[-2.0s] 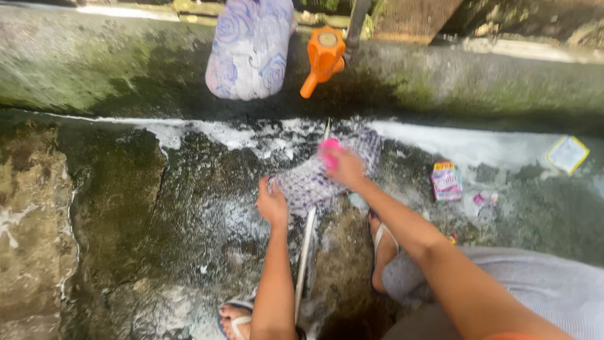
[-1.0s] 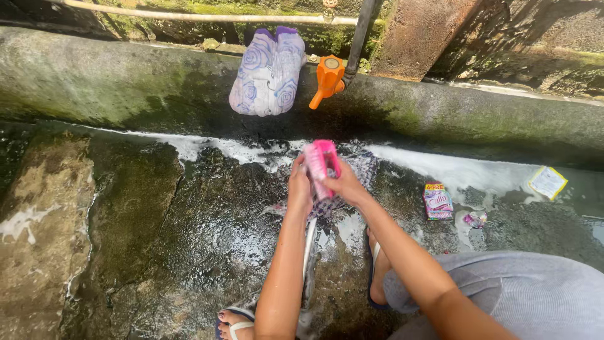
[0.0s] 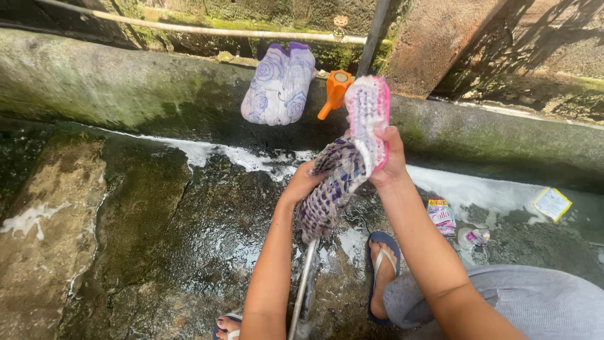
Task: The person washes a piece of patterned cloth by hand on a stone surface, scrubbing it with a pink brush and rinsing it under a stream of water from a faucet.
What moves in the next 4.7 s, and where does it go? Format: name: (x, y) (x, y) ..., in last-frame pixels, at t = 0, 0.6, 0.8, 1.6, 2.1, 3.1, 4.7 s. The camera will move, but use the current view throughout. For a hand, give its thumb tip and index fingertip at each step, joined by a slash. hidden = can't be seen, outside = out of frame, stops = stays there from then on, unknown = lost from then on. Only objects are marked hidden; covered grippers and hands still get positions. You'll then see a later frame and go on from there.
purple and white woven cloth: (330, 187) (312, 190) (315, 197) (305, 154) (322, 199) (306, 201) (332, 191)
pink scrub brush: (369, 121) (346, 158) (344, 166) (374, 116) (349, 163) (351, 171) (281, 194)
left hand: (330, 172)/(333, 161) (315, 165)/(314, 156) (323, 170)/(323, 163) (250, 164)/(248, 155) (280, 202)/(282, 204) (261, 203)/(255, 199) (274, 195)/(281, 190)
right hand: (382, 131)/(359, 113) (354, 169)/(342, 145) (347, 176)/(338, 150) (374, 133)/(365, 98) (344, 174)/(354, 160) (343, 188)/(346, 174) (279, 215)/(276, 188)

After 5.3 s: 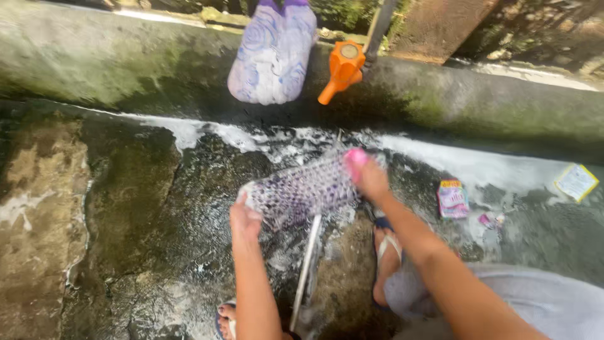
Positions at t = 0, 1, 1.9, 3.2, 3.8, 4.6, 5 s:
purple and white woven cloth: (304, 192) (319, 189) (309, 169) (312, 174) (325, 173) (332, 182) (314, 190)
pink scrub brush: (356, 163) (354, 165) (318, 156) (357, 146) (372, 157) (273, 200) (338, 166)
left hand: (248, 189)/(259, 184) (300, 226)/(285, 200) (275, 194)/(281, 190) (258, 197)/(262, 191) (286, 202)/(288, 199) (268, 203)/(274, 198) (254, 198)/(257, 191)
right hand: (349, 172)/(342, 156) (350, 173)/(363, 154) (314, 168)/(326, 141) (349, 150)/(367, 140) (370, 152)/(384, 149) (276, 211)/(274, 187) (324, 183)/(327, 168)

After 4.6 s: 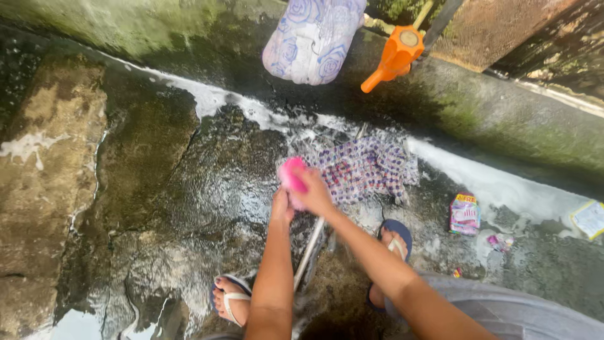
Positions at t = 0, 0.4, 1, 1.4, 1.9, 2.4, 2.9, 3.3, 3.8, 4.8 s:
purple and white woven cloth: (354, 171) (335, 176) (353, 169) (356, 158) (357, 162) (344, 166) (335, 162) (336, 157) (343, 197) (350, 196)
pink scrub brush: (294, 179) (366, 156) (300, 177) (293, 165) (304, 155) (412, 154) (399, 146) (376, 151) (406, 154) (379, 132)
left hand: (286, 181)/(292, 176) (272, 174)/(277, 167) (275, 163)/(283, 159) (272, 161)/(276, 157) (277, 159)/(277, 152) (280, 163)/(275, 156) (343, 170)/(350, 180) (328, 137)/(329, 123) (394, 142)/(419, 117) (349, 148)/(344, 120)
right hand: (296, 191)/(298, 167) (348, 171)/(354, 157) (306, 189)/(304, 170) (307, 181)/(306, 161) (313, 166)/(308, 155) (399, 156)/(420, 148) (395, 146)/(396, 139) (378, 159)/(375, 141) (406, 180)/(396, 124) (381, 153)/(383, 100)

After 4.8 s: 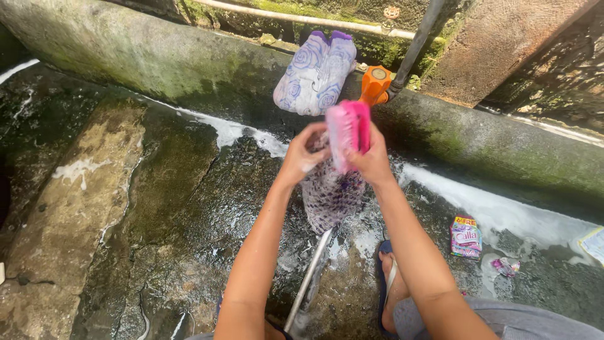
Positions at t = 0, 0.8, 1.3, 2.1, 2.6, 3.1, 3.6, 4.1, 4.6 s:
purple and white woven cloth: (332, 189) (335, 156) (335, 211) (320, 206) (332, 200) (333, 207) (337, 193) (332, 200) (342, 196)
pink scrub brush: (348, 135) (507, 111) (374, 173) (352, 183) (384, 176) (381, 184) (414, 162) (341, 188) (325, 174)
left hand: (332, 153)/(327, 132) (271, 143)/(274, 132) (300, 201)/(299, 205) (286, 178)/(284, 173) (285, 183)/(281, 177) (294, 195)/(294, 192) (295, 182)/(295, 182) (288, 190)/(289, 188) (293, 179)/(294, 177)
right hand: (348, 148)/(351, 113) (515, 145)/(483, 101) (361, 181)/(377, 170) (352, 192)/(352, 180) (370, 195)/(368, 174) (370, 190)/(389, 176) (397, 170)/(428, 162) (336, 191)/(339, 192) (325, 187)/(313, 171)

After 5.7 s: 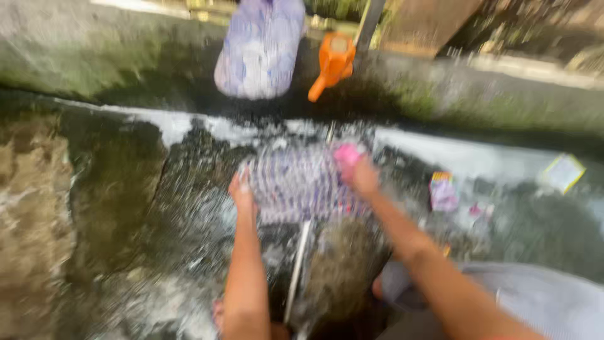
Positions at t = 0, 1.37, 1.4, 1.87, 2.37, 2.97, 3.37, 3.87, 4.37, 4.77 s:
purple and white woven cloth: (304, 183) (324, 188) (326, 188) (325, 180) (330, 172) (318, 171) (322, 176) (320, 175) (334, 178) (323, 180)
pink scrub brush: (346, 160) (391, 156) (399, 154) (314, 170) (297, 183) (330, 151) (391, 154) (377, 160) (400, 122) (335, 171)
left hand: (247, 171)/(252, 171) (273, 192)/(273, 184) (272, 194)/(274, 184) (287, 191)/(289, 191) (276, 187)/(282, 186) (264, 175)/(271, 174) (283, 184)/(284, 181) (277, 184)/(277, 182) (284, 175)/(277, 174) (285, 185)/(287, 181)
right hand: (343, 167)/(354, 162) (394, 160)/(388, 141) (402, 160)/(392, 138) (312, 186)/(314, 165) (304, 189)/(301, 176) (329, 171)/(322, 158) (381, 154)/(394, 143) (370, 162)/(386, 145) (390, 128)/(410, 107) (335, 177)/(335, 168)

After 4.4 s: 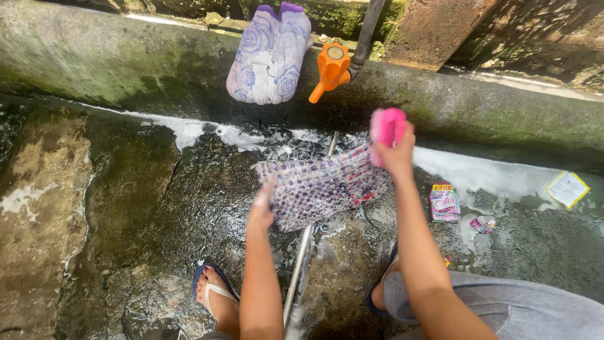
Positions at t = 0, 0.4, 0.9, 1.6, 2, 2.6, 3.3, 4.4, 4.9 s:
purple and white woven cloth: (326, 187) (317, 191) (317, 190) (312, 185) (314, 182) (319, 188) (316, 187) (320, 200) (307, 197)
pink scrub brush: (388, 135) (327, 181) (346, 178) (367, 169) (363, 189) (319, 196) (336, 185) (327, 176) (341, 166)
left hand: (278, 182)/(272, 182) (280, 194)/(282, 191) (272, 186)/(281, 186) (269, 185)/(266, 180) (290, 221)/(283, 198) (298, 166)/(295, 163) (307, 154)/(303, 153) (288, 194)/(288, 196) (274, 196)/(272, 193)
right hand: (378, 140)/(397, 122) (327, 187)/(328, 179) (342, 195)/(338, 171) (364, 183)/(373, 154) (354, 189)/(376, 176) (322, 214)/(321, 189) (332, 195)/(342, 176) (321, 181)/(329, 161) (339, 183)/(335, 165)

